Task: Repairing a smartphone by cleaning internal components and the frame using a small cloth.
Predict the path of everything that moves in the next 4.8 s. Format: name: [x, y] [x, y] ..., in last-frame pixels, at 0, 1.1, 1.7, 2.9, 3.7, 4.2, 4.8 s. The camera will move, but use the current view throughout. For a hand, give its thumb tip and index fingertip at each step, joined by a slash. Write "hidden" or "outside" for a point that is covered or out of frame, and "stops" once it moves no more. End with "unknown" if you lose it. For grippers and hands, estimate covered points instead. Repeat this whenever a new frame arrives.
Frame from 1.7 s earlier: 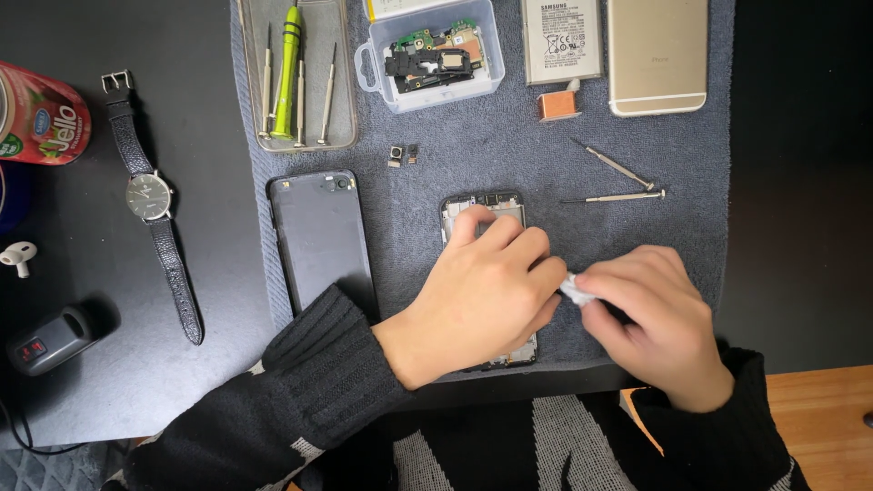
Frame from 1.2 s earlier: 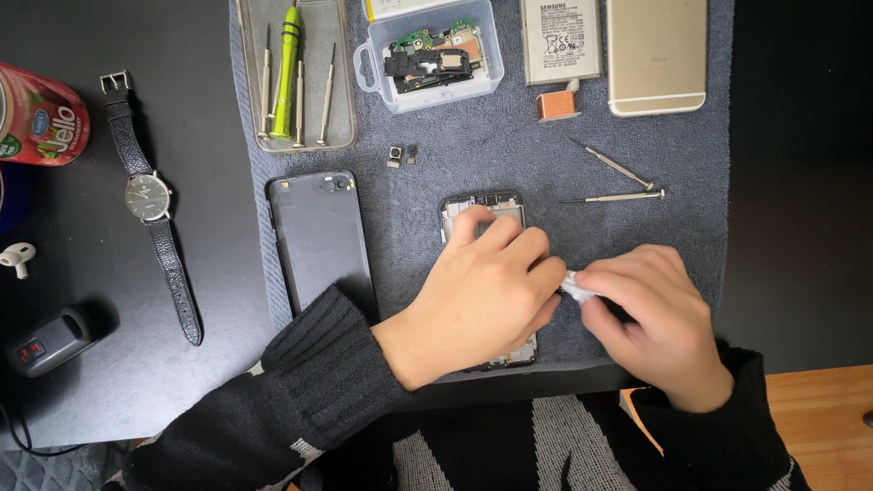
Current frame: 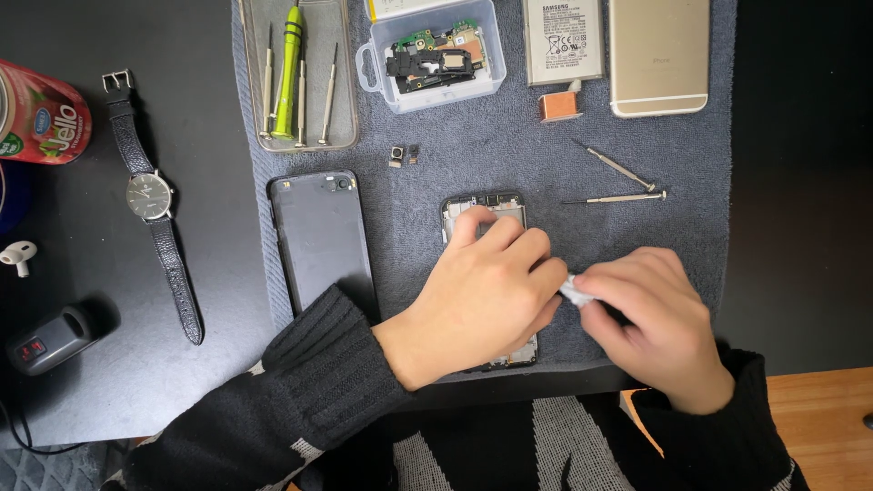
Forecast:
small white cloth: [574, 291] [583, 319] [593, 308] [597, 312] [586, 285] [584, 297] [580, 298]
right hand: [586, 286]/[577, 287] [591, 307]/[581, 315] [603, 292]/[593, 302] [607, 300]/[594, 306] [593, 279]/[585, 279] [588, 289]/[583, 290] [584, 290]/[580, 294]

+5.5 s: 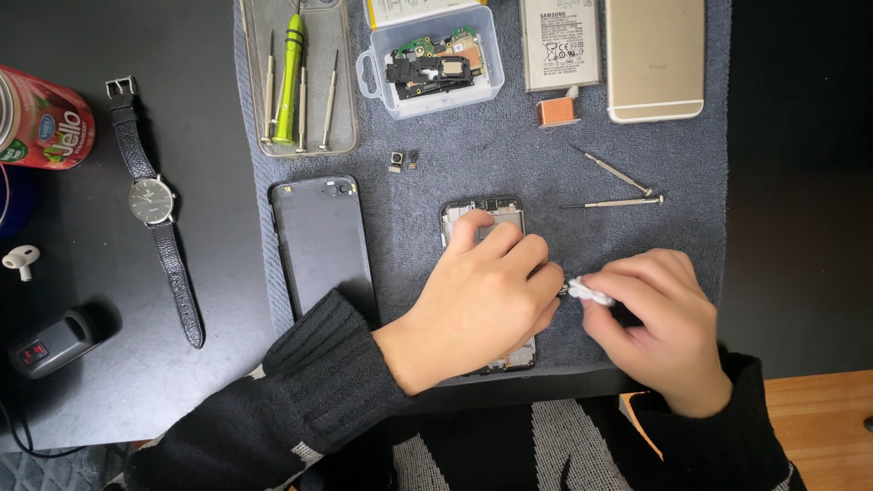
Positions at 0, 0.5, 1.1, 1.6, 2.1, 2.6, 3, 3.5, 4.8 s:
small white cloth: [588, 291] [580, 296] [588, 298] [580, 300] [581, 304] [596, 290] [620, 285] [598, 283] [573, 292]
small green circuit board: [565, 289] [565, 289] [565, 289] [565, 289] [566, 290] [569, 287] [579, 275] [566, 277] [570, 271]
right hand: [594, 285]/[586, 288] [585, 289]/[582, 291] [590, 290]/[588, 295] [582, 295]/[580, 299] [583, 299]/[582, 299] [597, 288]/[596, 286] [618, 284]/[617, 278] [603, 280]/[601, 279] [585, 286]/[581, 292]

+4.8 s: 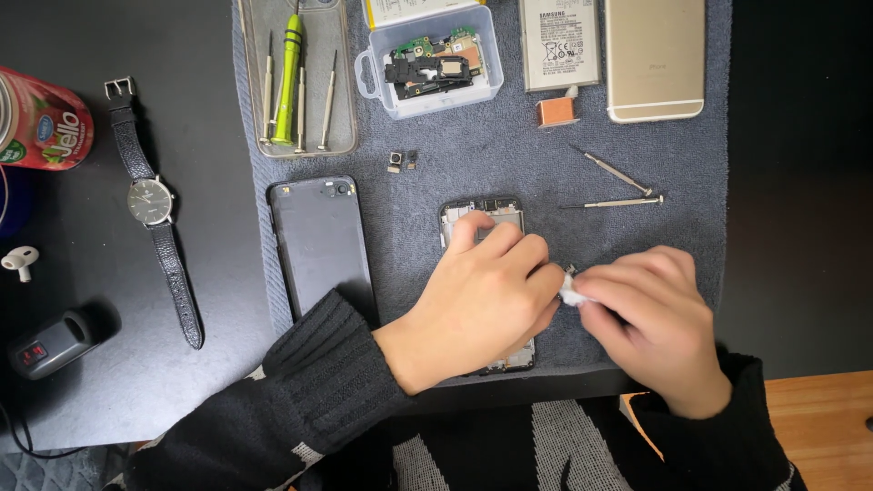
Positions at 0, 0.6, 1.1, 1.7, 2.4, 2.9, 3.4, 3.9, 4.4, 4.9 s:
small white cloth: [572, 292] [625, 263] stops
small green circuit board: [569, 271] [578, 290] [564, 366] [513, 411] [484, 379] stops
left hand: [559, 287]/[536, 290] [568, 298]/[539, 298] [561, 393]/[550, 386] [491, 419]/[472, 426] [448, 389]/[443, 388] [456, 387]/[458, 388] [455, 388]/[459, 386] [457, 388]/[452, 388] [458, 389]/[459, 387] [472, 388]/[465, 366]
right hand: [584, 286]/[580, 292] [637, 285]/[673, 249] [576, 357]/[575, 339] [519, 407]/[521, 395] [509, 376]/[509, 378] [505, 368]/[501, 371] [508, 370]/[502, 381] [508, 371]/[512, 385] [510, 371]/[507, 382] [507, 371]/[504, 374]

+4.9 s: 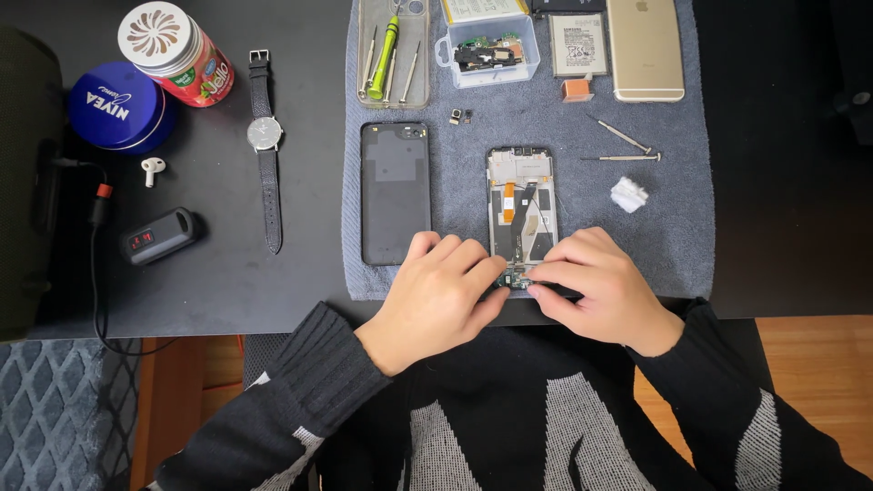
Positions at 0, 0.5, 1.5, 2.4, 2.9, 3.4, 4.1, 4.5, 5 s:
left hand: [505, 286]/[499, 270] [499, 278]/[498, 270] [499, 277]/[499, 269] [489, 276]/[501, 268] [485, 277]/[500, 274] [484, 278]/[499, 273] [485, 274]/[502, 262] [507, 299]/[497, 264] [510, 285]/[493, 254]
right hand: [534, 281]/[532, 282] [528, 267]/[517, 262] [535, 267]/[536, 269] [542, 275]/[543, 262] [539, 276]/[541, 262] [537, 278]/[536, 261] [596, 215]/[599, 221] [621, 164]/[611, 155] [636, 142]/[641, 141]

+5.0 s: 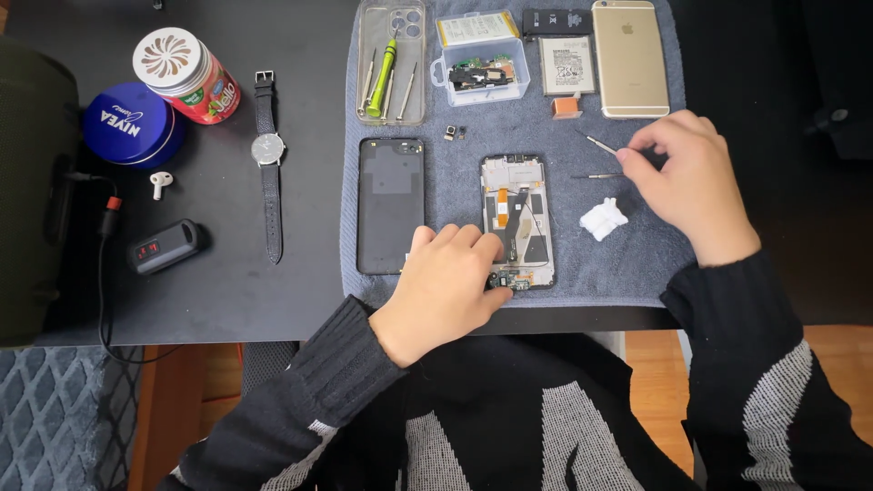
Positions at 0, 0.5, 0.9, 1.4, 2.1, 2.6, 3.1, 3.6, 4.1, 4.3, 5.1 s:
small silver screwdriver: [607, 147] [612, 151] [616, 152] [603, 197] [543, 241] [532, 246] [534, 246] [535, 246] stops
left hand: [505, 294]/[487, 263] [499, 287]/[482, 258] [496, 288]/[482, 259] [493, 286]/[481, 260] [498, 279]/[481, 261] [499, 279]/[483, 260] [498, 272]/[484, 266] [485, 270]/[476, 284] [484, 271]/[477, 286] [482, 273]/[480, 284] [484, 277]/[494, 280]
right hand: [625, 156]/[630, 155] [617, 162]/[615, 150] [622, 160]/[620, 164] [609, 195]/[615, 203] [563, 239]/[563, 244] [553, 243]/[552, 250] [555, 244]/[553, 250] [556, 243]/[554, 251] [556, 243]/[555, 249] [560, 241]/[559, 249] [573, 230]/[543, 238]

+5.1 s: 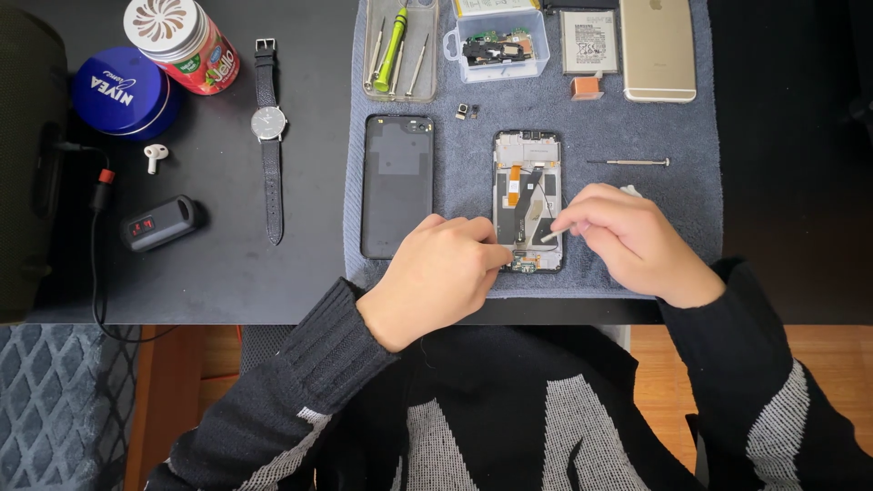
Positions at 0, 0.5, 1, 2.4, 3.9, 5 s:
small silver screwdriver: [557, 233] [540, 244] stops
right hand: [585, 220]/[554, 227] [550, 243]/[536, 248] stops

